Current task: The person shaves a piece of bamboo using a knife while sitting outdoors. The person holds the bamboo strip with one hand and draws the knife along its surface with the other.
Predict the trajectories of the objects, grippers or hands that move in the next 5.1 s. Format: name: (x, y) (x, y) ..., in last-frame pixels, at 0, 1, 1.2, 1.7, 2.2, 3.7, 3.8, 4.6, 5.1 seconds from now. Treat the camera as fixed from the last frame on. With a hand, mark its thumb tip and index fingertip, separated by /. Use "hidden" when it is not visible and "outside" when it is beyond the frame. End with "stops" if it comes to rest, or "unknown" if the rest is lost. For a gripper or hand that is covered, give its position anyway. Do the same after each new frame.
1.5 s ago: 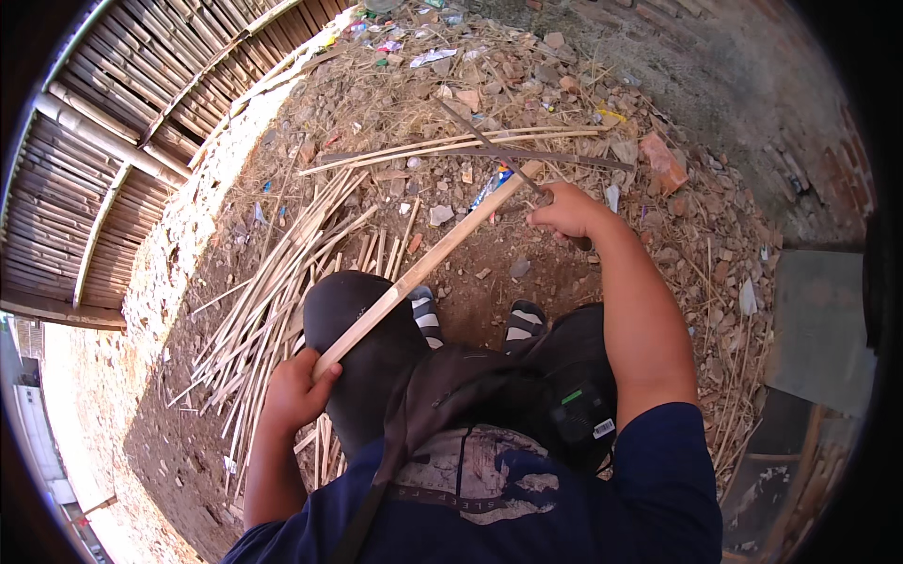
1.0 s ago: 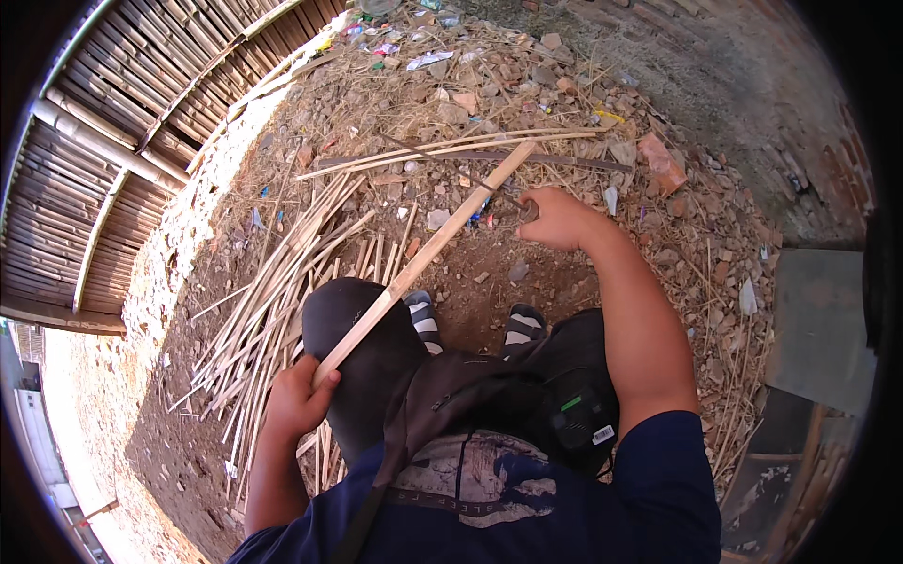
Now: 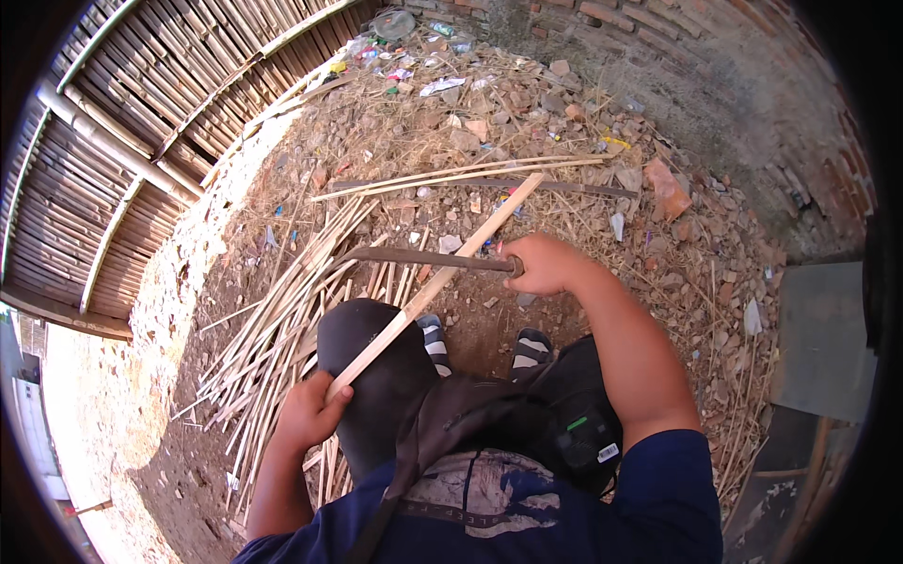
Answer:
long dark-bladed knife: (444, 259) (463, 223) (435, 271) (456, 243) (472, 213) (476, 214) (502, 192) (458, 232) (480, 198)
right hand: (510, 284)/(509, 261) (522, 276)/(519, 257) (507, 295)/(502, 271) (514, 284)/(512, 263) (518, 273)/(517, 249) (531, 266)/(527, 249) (534, 262)/(531, 246) (516, 278)/(513, 261) (521, 260)/(521, 243)

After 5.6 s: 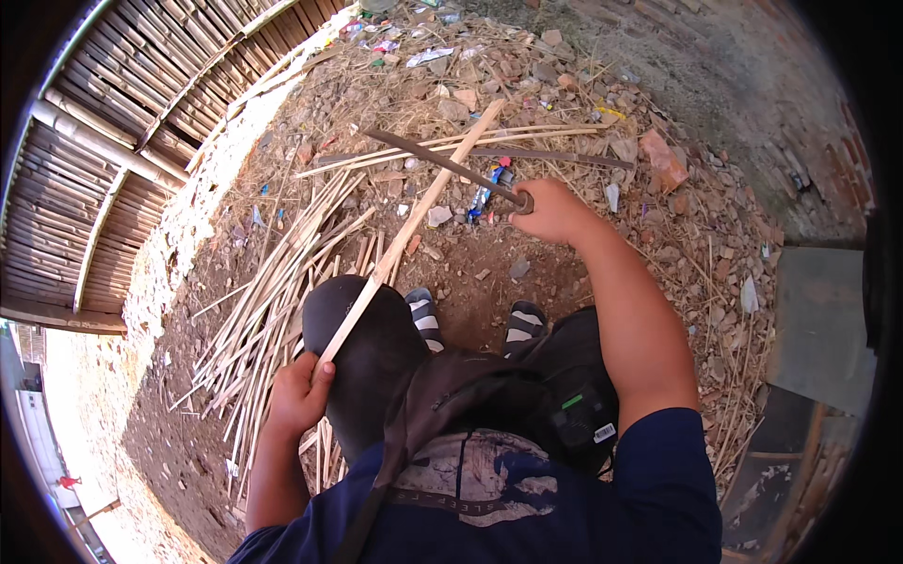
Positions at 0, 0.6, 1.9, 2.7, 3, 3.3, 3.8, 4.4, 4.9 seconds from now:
long flat bamboo strip: (408, 230) (402, 231) (400, 258) (401, 262) (405, 256) (409, 262) (404, 258) (407, 257) (412, 263)
long dark-bladed knife: (460, 169) (553, 121) (408, 230) (427, 207) (402, 242) (395, 251) (431, 195) (415, 222) (428, 222)
right hand: (515, 222)/(520, 211) (551, 186)/(560, 178) (469, 272)/(466, 252) (482, 254)/(479, 236) (474, 271)/(470, 255) (469, 278)/(464, 251) (489, 250)/(486, 229) (487, 256)/(484, 233) (494, 254)/(491, 226)

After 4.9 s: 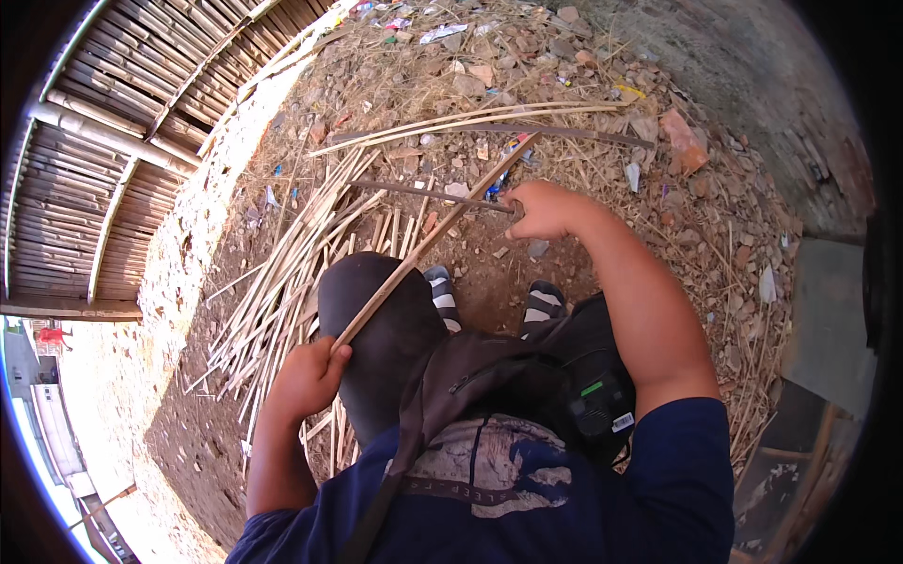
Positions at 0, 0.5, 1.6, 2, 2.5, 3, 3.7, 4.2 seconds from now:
long dark-bladed knife: (447, 197) (447, 185) (443, 199) (442, 203) (466, 172) (509, 133) (468, 187) (518, 132)
right hand: (515, 232)/(512, 202) (507, 242)/(507, 210) (510, 232)/(510, 196) (513, 239)/(514, 209) (529, 221)/(529, 195) (536, 204)/(544, 184) (538, 220)/(541, 196) (560, 191)/(567, 180)

